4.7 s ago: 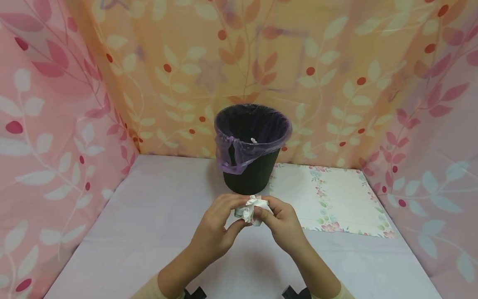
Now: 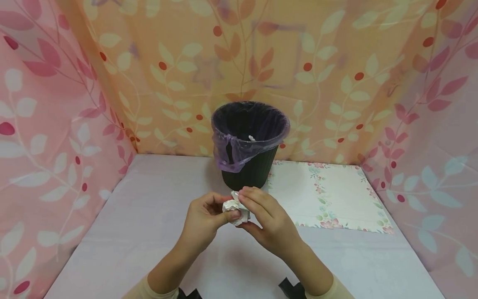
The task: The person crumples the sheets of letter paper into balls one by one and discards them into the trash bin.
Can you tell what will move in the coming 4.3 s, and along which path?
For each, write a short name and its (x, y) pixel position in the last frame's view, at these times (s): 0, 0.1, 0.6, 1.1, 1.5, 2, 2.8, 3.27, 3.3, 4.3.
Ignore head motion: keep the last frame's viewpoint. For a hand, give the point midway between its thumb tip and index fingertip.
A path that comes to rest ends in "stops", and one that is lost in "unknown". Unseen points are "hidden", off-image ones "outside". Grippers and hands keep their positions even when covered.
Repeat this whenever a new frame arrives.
crumpled floral letter paper ball: (236, 209) (237, 209) (249, 213) (241, 210) (237, 211) (243, 211) (256, 198) (258, 196) stops
left hand: (236, 209) (238, 208) (248, 208) (248, 212) (236, 207) (247, 212) (232, 192) (224, 160) (223, 158) (223, 127)
right hand: (236, 213) (236, 213) (245, 211) (241, 212) (234, 217) (244, 220) (255, 203) (258, 201) stops

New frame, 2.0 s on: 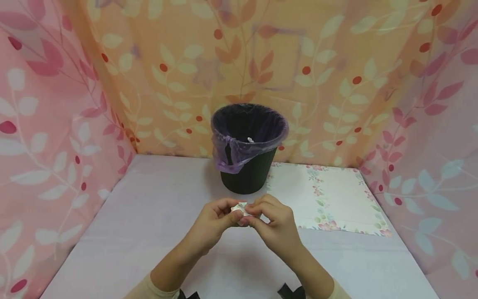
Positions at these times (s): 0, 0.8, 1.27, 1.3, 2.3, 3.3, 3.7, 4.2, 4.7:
crumpled floral letter paper ball: (241, 212) (254, 199) (256, 197) (257, 197) (258, 197) (275, 167) (278, 157) (276, 140) (274, 120)
left hand: (245, 212) (230, 192) (223, 161) (222, 159) (223, 128) stops
right hand: (242, 220) (253, 203) (256, 202) (256, 202) (258, 200) (279, 169) (281, 159) (282, 143) (277, 121)

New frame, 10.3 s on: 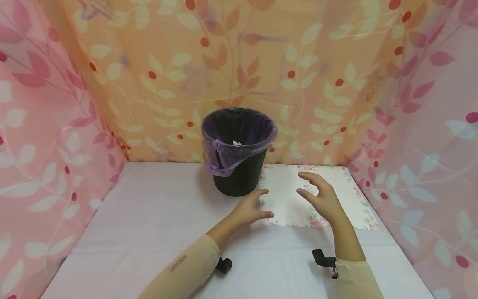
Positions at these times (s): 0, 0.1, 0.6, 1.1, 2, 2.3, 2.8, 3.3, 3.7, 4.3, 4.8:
floral-bordered letter paper: (285, 194) (285, 194) (285, 194) (285, 195) (286, 198) (284, 205) (279, 222) (273, 234) (272, 234) (276, 232) (282, 221)
left hand: (270, 204) (271, 207) (268, 212) (267, 213) (265, 216) (262, 224) (252, 239) (244, 254) (244, 253) (248, 247) (252, 244)
right hand: (298, 184) (299, 184) (299, 176) (297, 174) (298, 184) (299, 192) (300, 207) (296, 214) (296, 213) (299, 212) (308, 208)

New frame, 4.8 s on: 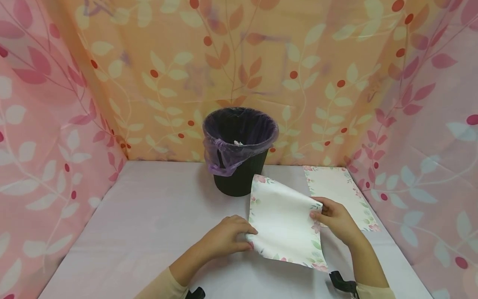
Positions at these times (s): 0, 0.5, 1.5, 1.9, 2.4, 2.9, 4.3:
floral-bordered letter paper: (285, 222) (277, 210) (255, 192) (254, 188) (245, 197) (236, 195) (248, 209)
left hand: (254, 244) (247, 233) (224, 213) (218, 198) (215, 191) (210, 194) (238, 211)
right hand: (309, 209) (306, 206) (285, 181) (290, 178) (274, 192) (264, 200) (256, 208)

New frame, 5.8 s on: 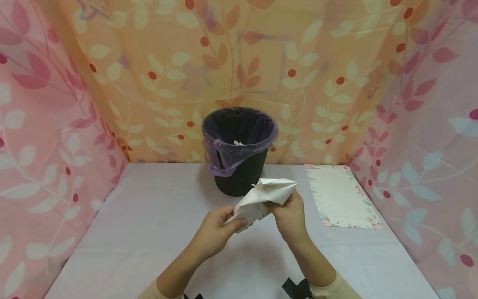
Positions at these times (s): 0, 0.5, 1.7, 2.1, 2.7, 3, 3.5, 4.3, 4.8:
floral-bordered letter paper: (258, 202) (252, 211) (245, 207) (242, 213) (239, 208) (242, 213) (248, 213) (241, 211) (242, 224)
left hand: (247, 221) (231, 223) (242, 212) (241, 214) (234, 209) (235, 214) (242, 216) (238, 213) (240, 224)
right hand: (264, 193) (274, 211) (250, 214) (249, 213) (241, 211) (243, 215) (253, 212) (243, 211) (250, 227)

